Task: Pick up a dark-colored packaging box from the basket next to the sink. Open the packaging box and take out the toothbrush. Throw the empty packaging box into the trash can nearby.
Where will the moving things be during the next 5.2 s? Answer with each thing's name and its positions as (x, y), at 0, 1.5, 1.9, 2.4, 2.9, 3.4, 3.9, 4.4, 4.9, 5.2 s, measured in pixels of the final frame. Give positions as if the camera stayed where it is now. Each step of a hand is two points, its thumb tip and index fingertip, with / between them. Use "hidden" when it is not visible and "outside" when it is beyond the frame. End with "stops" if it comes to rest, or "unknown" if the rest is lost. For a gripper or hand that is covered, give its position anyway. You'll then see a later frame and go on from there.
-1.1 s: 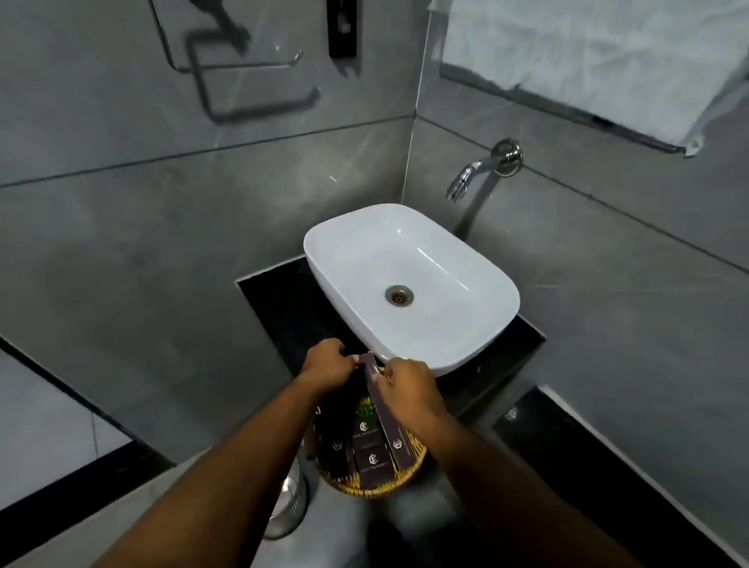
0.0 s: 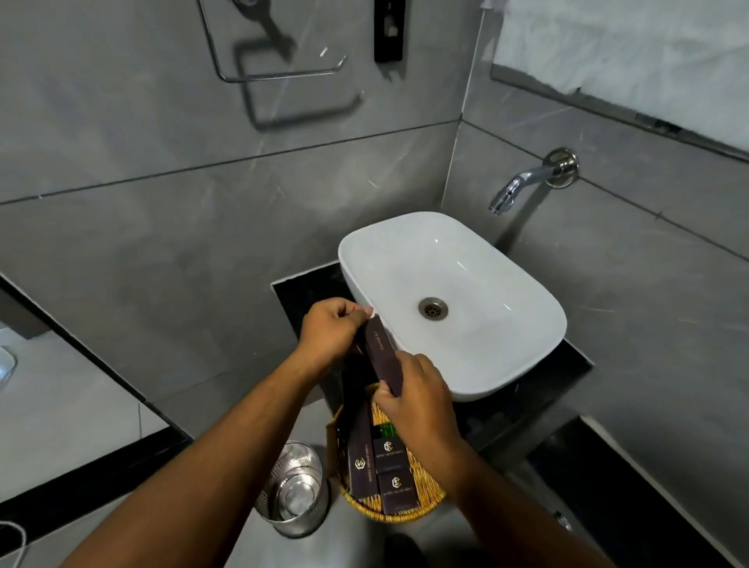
long dark brown packaging box: (385, 360) (369, 393) (334, 387) (335, 339) (324, 302) (287, 329) (329, 350) (271, 383) (262, 432) (270, 464)
white toothbrush: hidden hidden hidden hidden (387, 361) (414, 301) (373, 362) (398, 438) (412, 437) (401, 438)
small blue and white toothpaste tube: hidden hidden hidden hidden (396, 355) (453, 307) (389, 336) (381, 402) (381, 405) (373, 405)
left hand: (366, 305)/(363, 324) (385, 344)/(383, 348) (385, 344)/(384, 351) (382, 346)/(369, 349) (374, 339)/(352, 332) (345, 303)/(340, 286) (354, 306)/(351, 268) (278, 350)/(272, 339) (264, 425)/(260, 415) (271, 462)/(260, 450)
right hand: (380, 380)/(393, 350) (390, 312)/(380, 306) (391, 316)/(389, 316) (393, 327)/(380, 334) (394, 331)/(373, 347) (468, 282)/(462, 281) (369, 288)/(362, 275) (363, 373)/(369, 372) (359, 383)/(367, 381) (353, 381)/(362, 384)

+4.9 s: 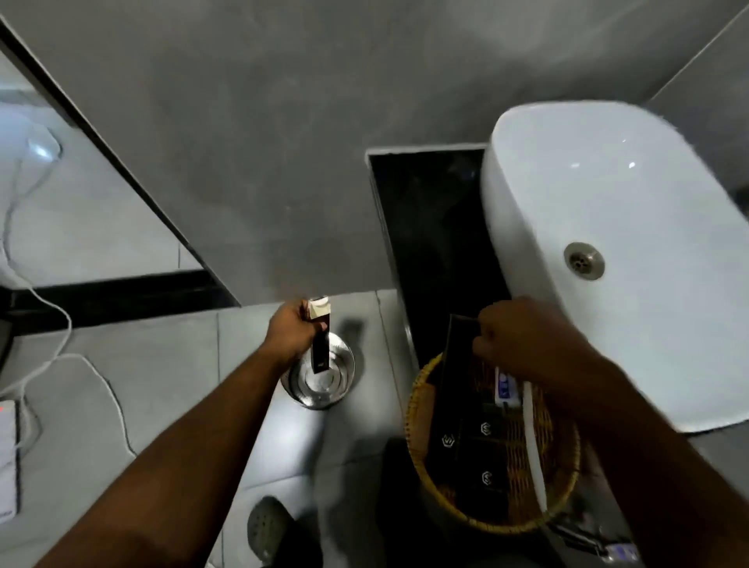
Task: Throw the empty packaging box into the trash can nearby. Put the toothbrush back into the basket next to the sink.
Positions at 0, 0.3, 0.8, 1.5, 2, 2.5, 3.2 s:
long dark brown packaging box: (320, 340) (313, 364) (334, 382) (386, 430) (386, 430) (386, 430) hidden
white toothbrush: (531, 439) (512, 430) (555, 469) (557, 473) (532, 453) (541, 473) (515, 446)
small blue and white toothpaste tube: (506, 385) (490, 377) (539, 412) (638, 407) (601, 465) (572, 459) (528, 475)
left hand: (322, 330)/(318, 316) (315, 363)/(304, 345) (429, 370)/(439, 368) (563, 459)/(561, 446) (527, 410)/(537, 412) (593, 471)/(596, 477) (499, 410)/(497, 417)
right hand: (475, 340)/(496, 347) (465, 332)/(482, 345) (512, 353)/(534, 368) (658, 326)/(659, 352) (579, 395)/(599, 415) (572, 406)/(575, 391) (532, 417)/(527, 419)

